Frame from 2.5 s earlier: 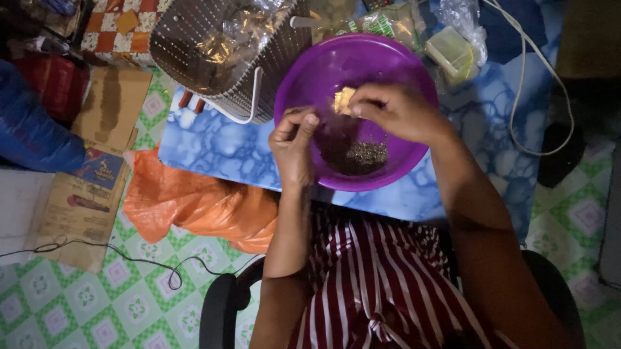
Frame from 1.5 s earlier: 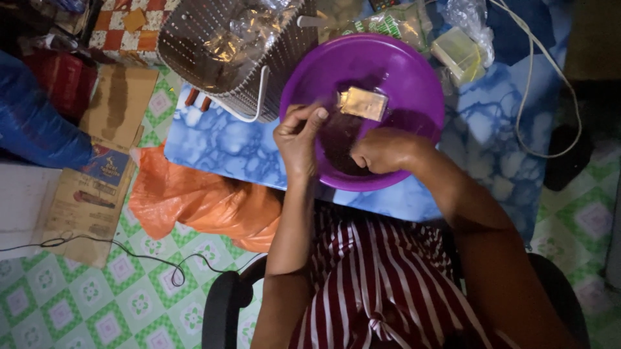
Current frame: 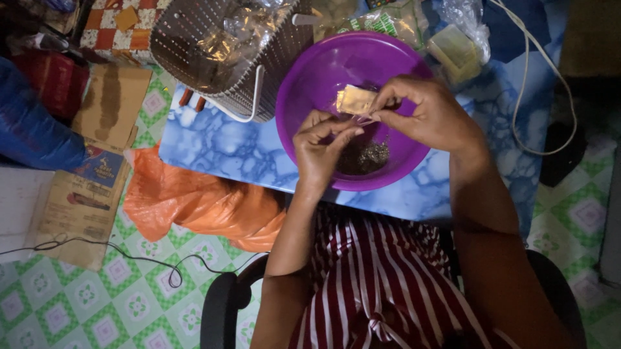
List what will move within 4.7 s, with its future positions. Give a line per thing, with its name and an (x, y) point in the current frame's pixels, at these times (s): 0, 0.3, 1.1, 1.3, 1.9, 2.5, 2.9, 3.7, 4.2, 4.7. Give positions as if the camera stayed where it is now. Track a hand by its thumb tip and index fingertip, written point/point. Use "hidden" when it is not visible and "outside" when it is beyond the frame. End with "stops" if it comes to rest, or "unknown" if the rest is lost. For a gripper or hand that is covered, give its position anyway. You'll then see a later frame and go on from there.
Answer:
small clear plastic bag: (362, 123) (364, 124) (363, 121) (363, 122) (363, 123) (359, 121) (341, 125) stops
left hand: (362, 133)/(352, 122) (366, 135)/(356, 124) (365, 132)/(355, 120) (365, 134)/(355, 121) (365, 133)/(355, 121) (357, 129)/(349, 117) (328, 115)/(327, 109) (335, 116)/(336, 114) stops
right hand: (374, 117)/(371, 111) (372, 118)/(370, 110) (372, 116)/(366, 109) (372, 118)/(369, 110) (373, 119)/(370, 113) (374, 111)/(371, 108) (376, 110)/(373, 104) (352, 122)/(347, 108) (354, 118)/(353, 117) (348, 120)/(344, 121)

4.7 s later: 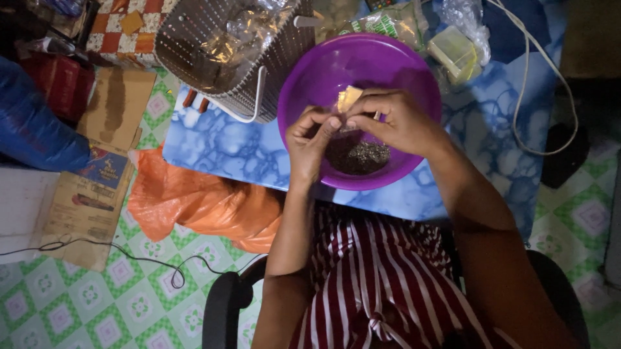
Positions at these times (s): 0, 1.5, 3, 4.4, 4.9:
left hand: (339, 119)/(338, 118) (326, 113)/(330, 102) (342, 124)/(329, 97) (342, 115)/(345, 107) (340, 118)/(339, 119)
right hand: (350, 121)/(346, 123) (355, 107)/(346, 115) (345, 105)/(355, 116) (345, 112)/(353, 121) (345, 115)/(352, 122)

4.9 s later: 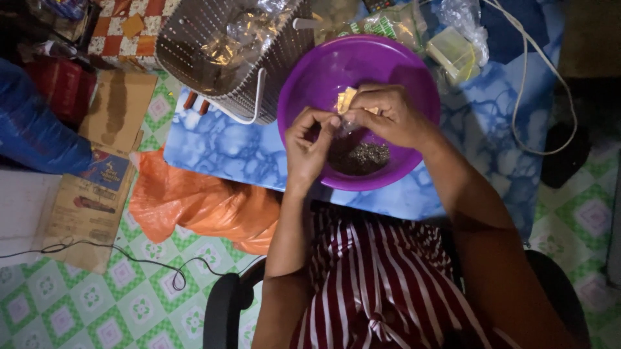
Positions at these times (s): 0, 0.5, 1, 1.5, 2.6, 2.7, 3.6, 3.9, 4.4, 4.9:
small clear plastic bag: (345, 124) (345, 130) (352, 147) (352, 146) (349, 153) (349, 152) (341, 145) (341, 144) (338, 139) (338, 138)
left hand: (338, 118)/(337, 119) (341, 127)/(345, 129) (347, 148)/(350, 150) (341, 149)/(344, 152) (342, 148)/(344, 153) (343, 148)/(345, 153) (322, 142)/(325, 147) (323, 140)/(325, 144) (327, 141)/(330, 137) (338, 137)/(336, 131)
right hand: (344, 115)/(350, 123) (348, 127)/(345, 115) (355, 134)/(354, 138) (360, 131)/(361, 134) (349, 143)/(349, 145) (350, 142)/(349, 146) (369, 118)/(368, 113) (353, 121)/(343, 119) (343, 130)/(340, 133) (341, 133)/(340, 136)

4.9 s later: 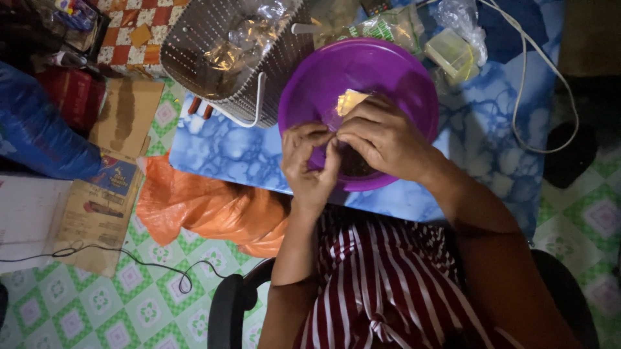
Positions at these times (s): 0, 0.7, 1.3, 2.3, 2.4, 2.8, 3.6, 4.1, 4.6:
small clear plastic bag: (336, 139) (338, 140) (341, 141) (345, 149) (345, 149) (347, 149) (350, 149) (346, 144) (338, 139)
left hand: (336, 138)/(334, 132) (330, 138)/(331, 142) (323, 138)/(324, 141) (345, 149)/(337, 151) (344, 150)/(338, 152) (344, 152)/(338, 153) (341, 155)/(335, 157) (336, 150)/(331, 153) (333, 140)/(329, 142)
right hand: (338, 133)/(337, 136) (341, 131)/(343, 136) (348, 127)/(350, 134) (343, 145)/(345, 148) (345, 144)/(346, 147) (349, 139)/(352, 144) (352, 135)/(352, 140) (352, 130)/(353, 134) (343, 130)/(342, 132)

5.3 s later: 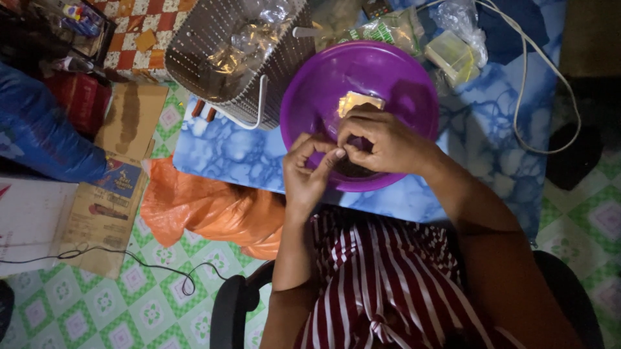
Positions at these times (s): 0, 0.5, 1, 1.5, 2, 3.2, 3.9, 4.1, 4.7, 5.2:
left hand: (342, 150)/(337, 153) (336, 151)/(333, 154) (325, 148)/(321, 150) (343, 148)/(338, 149) (347, 152)/(342, 152) (335, 150)/(331, 150) (338, 153)/(334, 155) (334, 154)/(332, 156) (331, 156)/(328, 158) (336, 159)/(332, 159)
right hand: (343, 145)/(342, 149) (353, 142)/(351, 145) (358, 131)/(355, 125) (345, 145)/(343, 143) (346, 147)/(343, 148) (350, 138)/(343, 134) (341, 154)/(340, 152) (343, 155)/(343, 155) (338, 154)/(336, 156) (340, 146)/(341, 154)

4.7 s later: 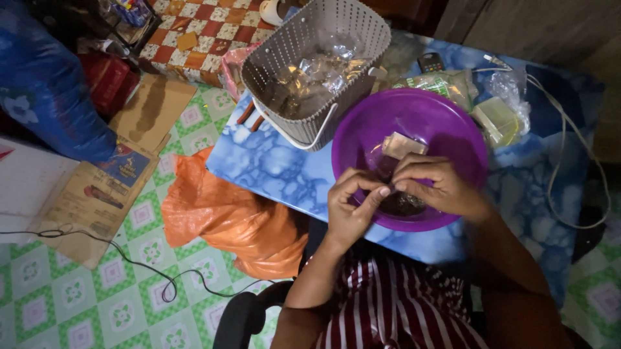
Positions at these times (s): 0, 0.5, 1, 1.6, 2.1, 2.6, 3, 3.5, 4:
small clear plastic bag: (391, 189) (396, 190) (401, 194) (404, 210) (428, 183) (395, 191) (392, 189) (391, 197) (392, 194)
left hand: (387, 187)/(383, 188) (391, 190)/(386, 189) (401, 193)/(392, 187) (403, 209)/(391, 207) (391, 208)/(382, 208) (389, 189)/(384, 189) (392, 187)/(387, 189) (392, 188)/(387, 192) (383, 188)/(378, 190)
right hand: (395, 186)/(390, 187) (401, 179)/(397, 187) (399, 185)/(395, 192) (401, 202)/(395, 209) (443, 164)/(441, 171) (403, 180)/(400, 187) (393, 186)/(389, 183) (396, 187)/(394, 188) (405, 181)/(401, 180)

